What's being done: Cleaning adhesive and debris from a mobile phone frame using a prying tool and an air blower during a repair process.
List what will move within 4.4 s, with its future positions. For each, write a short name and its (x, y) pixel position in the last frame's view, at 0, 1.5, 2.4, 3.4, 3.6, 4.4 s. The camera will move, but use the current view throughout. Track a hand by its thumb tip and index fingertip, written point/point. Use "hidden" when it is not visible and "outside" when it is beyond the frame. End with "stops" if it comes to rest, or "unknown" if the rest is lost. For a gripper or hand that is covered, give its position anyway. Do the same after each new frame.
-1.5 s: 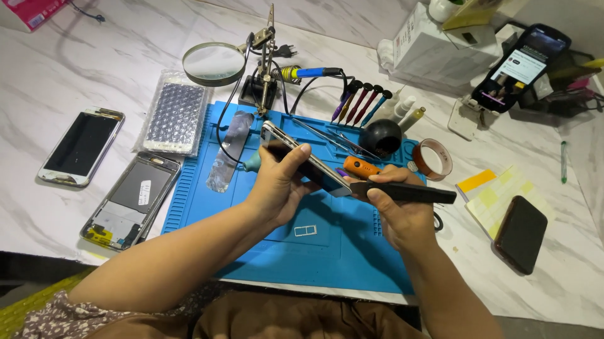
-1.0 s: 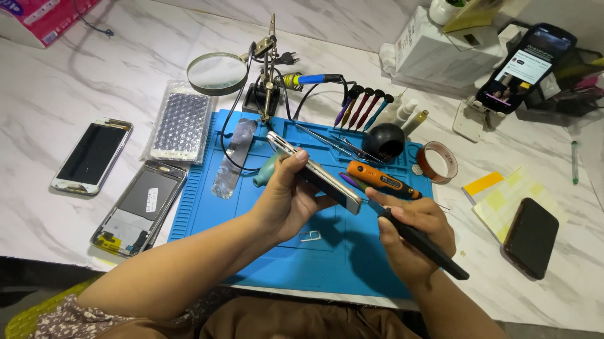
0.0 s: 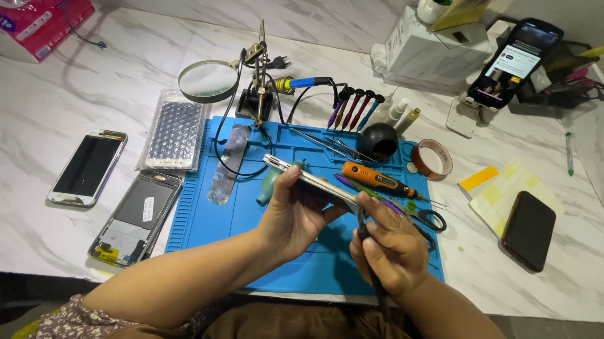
black-handled prying tool: (374, 266) (398, 257) (382, 263) (396, 267) (399, 263) (394, 253)
left hand: (300, 167)/(307, 185) (296, 164)/(313, 183) (283, 156)/(295, 182) (297, 165)/(313, 182) stops
right hand: (357, 236)/(366, 243) (361, 229)/(378, 229) (368, 238)/(364, 226) (357, 248)/(373, 248) (361, 245)/(376, 242) (364, 227)/(376, 225)

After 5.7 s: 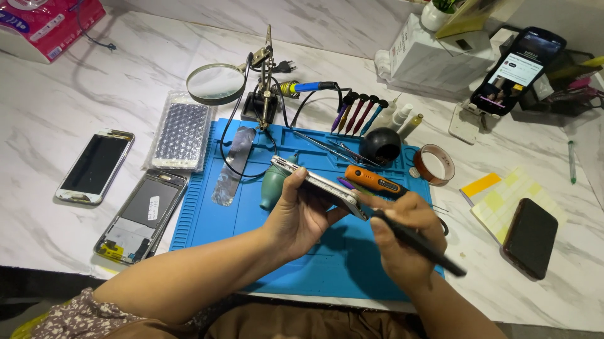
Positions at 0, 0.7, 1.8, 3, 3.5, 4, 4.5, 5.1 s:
white smartphone body with exposed battery: (317, 186) (337, 208) (317, 188) (304, 175) (300, 171) (302, 174) (306, 178) (309, 177)
phone back cover with black lining: (320, 184) (347, 211) (351, 199) (369, 203) (361, 262) (352, 255) stops
black-handled prying tool: (413, 240) (400, 207) (403, 186) (414, 169) (345, 225) hidden hidden hidden
left hand: (306, 168)/(326, 182) (348, 228)/(336, 153) (320, 195)/(334, 162) (306, 171)/(313, 148) (289, 142)/(306, 137) (280, 136)/(315, 140) (285, 147)/(318, 143) (292, 157)/(305, 126)
right hand: (377, 223)/(390, 221) (368, 198)/(366, 166) (371, 180)/(370, 160) (390, 162)/(387, 150) (346, 229)/(340, 229) (333, 225)/(330, 209) (326, 217)/(326, 207) (326, 218)/(326, 182)

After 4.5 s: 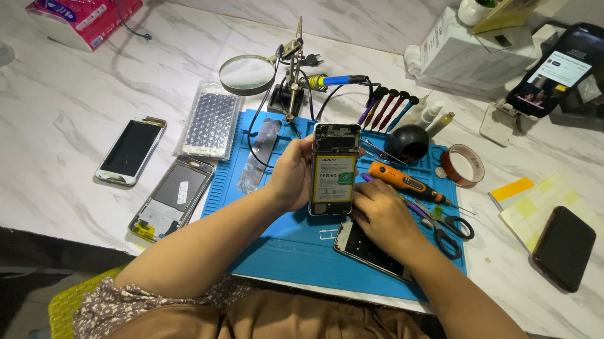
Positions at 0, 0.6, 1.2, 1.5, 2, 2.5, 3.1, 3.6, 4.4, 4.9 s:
white smartphone body with exposed battery: (334, 169) (336, 169) (347, 178) (347, 179) (357, 183) (353, 175) (339, 167) (339, 173) (354, 206) (331, 201)
green rubber air blower: hidden hidden hidden hidden hidden hidden hidden hidden (304, 175) (303, 162)
left hand: (315, 138)/(348, 135) (321, 148)/(335, 118) (330, 163)/(353, 128) (337, 174)/(354, 130) (343, 173)/(358, 124) (342, 169)/(349, 119) (344, 161)/(338, 118) (348, 167)/(340, 121) (355, 230)/(373, 179) (332, 214)/(360, 192)
right hand: (349, 210)/(350, 200) (351, 211)/(353, 176) (358, 200)/(347, 202) (356, 200)/(346, 204) (371, 206)/(355, 205) (379, 195)/(373, 194) (392, 237)/(388, 238) (353, 220)/(346, 215) (394, 241)/(391, 240) (374, 236)/(374, 235)

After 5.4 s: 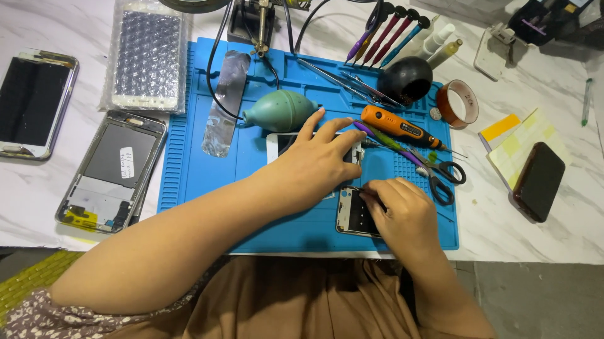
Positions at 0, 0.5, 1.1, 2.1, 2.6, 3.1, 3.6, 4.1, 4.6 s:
left hand: (323, 175)/(355, 173) (333, 189)/(349, 178) (337, 188)/(345, 178) (343, 188)/(344, 188) (348, 186)/(349, 183) (347, 187)/(349, 182) (347, 184)/(351, 178) (344, 184)/(350, 181) (349, 174)/(347, 183)
right hand: (365, 194)/(366, 190) (366, 196)/(363, 184) (362, 185)/(361, 181) (357, 192)/(360, 188) (357, 194)/(363, 191) (358, 190)/(362, 189) (357, 192)/(362, 189) (358, 188)/(364, 191) (359, 180)/(369, 191)

